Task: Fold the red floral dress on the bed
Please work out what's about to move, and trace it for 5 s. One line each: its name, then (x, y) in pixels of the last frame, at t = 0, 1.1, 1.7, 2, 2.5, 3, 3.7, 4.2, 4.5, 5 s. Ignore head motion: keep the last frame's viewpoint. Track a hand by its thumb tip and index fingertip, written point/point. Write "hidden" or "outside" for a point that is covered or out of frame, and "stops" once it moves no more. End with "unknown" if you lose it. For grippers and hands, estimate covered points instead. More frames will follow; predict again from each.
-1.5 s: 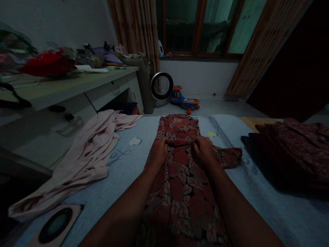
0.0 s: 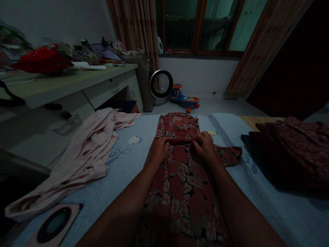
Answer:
left hand: (167, 143)/(171, 140) (186, 148)/(191, 145) (188, 149)/(190, 148) (189, 147)/(192, 147) (194, 153)/(196, 153) (192, 154)/(195, 153) (191, 158)/(196, 158) (190, 158)/(194, 158) (190, 157)/(194, 158) (192, 159)/(195, 158)
right hand: (194, 141)/(194, 141) (193, 144)/(193, 144) (201, 144)/(201, 145) (199, 148)/(200, 148) (210, 140)/(207, 139) (212, 140)/(209, 141) (207, 140)/(207, 137) (199, 135)/(199, 135) (198, 131)/(198, 132) (210, 143)/(211, 143)

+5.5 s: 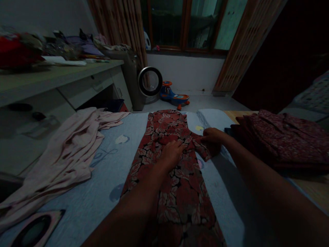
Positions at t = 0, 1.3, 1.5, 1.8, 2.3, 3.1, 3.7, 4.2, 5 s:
left hand: (181, 151)/(185, 149) (180, 151)/(186, 148) (180, 151)/(185, 149) (179, 151)/(185, 148) (195, 160)/(199, 156) (199, 167)/(200, 165) (200, 167)/(204, 164) (198, 165)/(207, 162) (190, 157)/(194, 154)
right hand: (201, 138)/(204, 138) (206, 163)/(206, 155) (208, 161)/(203, 157) (209, 161)/(204, 159) (211, 161)/(209, 162) (214, 146)/(212, 147) (216, 146)/(216, 146) (217, 144)/(216, 143) (213, 156)/(207, 154)

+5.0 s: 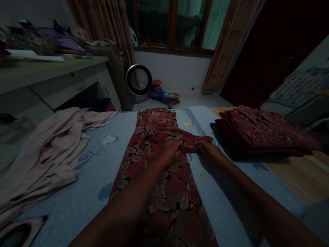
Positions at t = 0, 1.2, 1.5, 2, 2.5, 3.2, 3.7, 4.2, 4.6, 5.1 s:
left hand: (179, 152)/(183, 148) (179, 151)/(181, 150) (180, 150)/(182, 151) (180, 152)/(184, 152) (145, 132)/(149, 128) (149, 137)/(145, 129) (145, 125)/(145, 124) (148, 121)/(147, 116) (149, 123)/(149, 118) (148, 120)/(150, 116)
right hand: (200, 149)/(195, 148) (193, 151)/(194, 155) (192, 135)/(192, 138) (189, 132)/(189, 132) (167, 123)/(170, 125) (161, 123)/(162, 120) (157, 130)/(158, 126) (157, 131)/(158, 126) (157, 131)/(159, 126) (157, 128)/(159, 121)

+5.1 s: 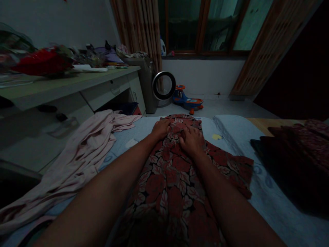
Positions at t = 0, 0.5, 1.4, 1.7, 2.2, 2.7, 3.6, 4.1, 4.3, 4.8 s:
red floral dress: (181, 178) (180, 177) (181, 178) (181, 178) (181, 182) (180, 191) (175, 204) (178, 198) (179, 199) (178, 201)
left hand: (170, 127)/(173, 123) (173, 130)/(173, 123) (173, 129)/(174, 124) (168, 129)/(168, 124) (159, 174)/(164, 162) (157, 224)/(161, 196) outside outside/(131, 245) outside outside
right hand: (179, 138)/(182, 130) (176, 141)/(183, 134) (178, 141)/(183, 134) (178, 141)/(183, 134) (180, 141)/(179, 138) (160, 155)/(157, 153) (139, 221)/(134, 205) (158, 206)/(159, 197) (160, 205)/(157, 196) (161, 216)/(158, 205)

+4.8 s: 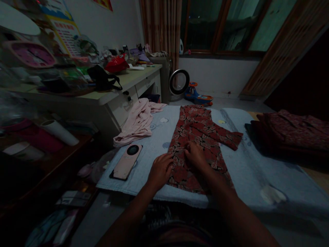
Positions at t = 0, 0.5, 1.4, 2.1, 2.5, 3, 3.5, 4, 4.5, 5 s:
left hand: (170, 166)/(175, 162) (170, 166)/(175, 162) (170, 167)/(175, 163) (169, 165)/(174, 162) (169, 165)/(174, 163) (170, 165)/(174, 163) (177, 172)/(177, 167) (171, 166)/(173, 165) (171, 168)/(174, 168) (174, 181)/(179, 174)
right hand: (187, 150)/(185, 146) (184, 162)/(183, 157) (184, 162)/(183, 159) (185, 170)/(183, 169) (188, 170)/(184, 169) (184, 176)/(182, 174) (184, 169)/(178, 162) (190, 169)/(186, 170) (178, 179)/(175, 181) (181, 180)/(178, 180)

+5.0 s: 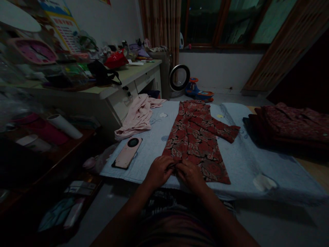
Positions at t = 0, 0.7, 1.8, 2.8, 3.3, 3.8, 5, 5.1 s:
left hand: (171, 170)/(176, 164) (173, 167)/(175, 167) (171, 165)/(176, 160) (174, 134)/(177, 132) stops
right hand: (178, 170)/(175, 170) (181, 170)/(175, 158) unknown

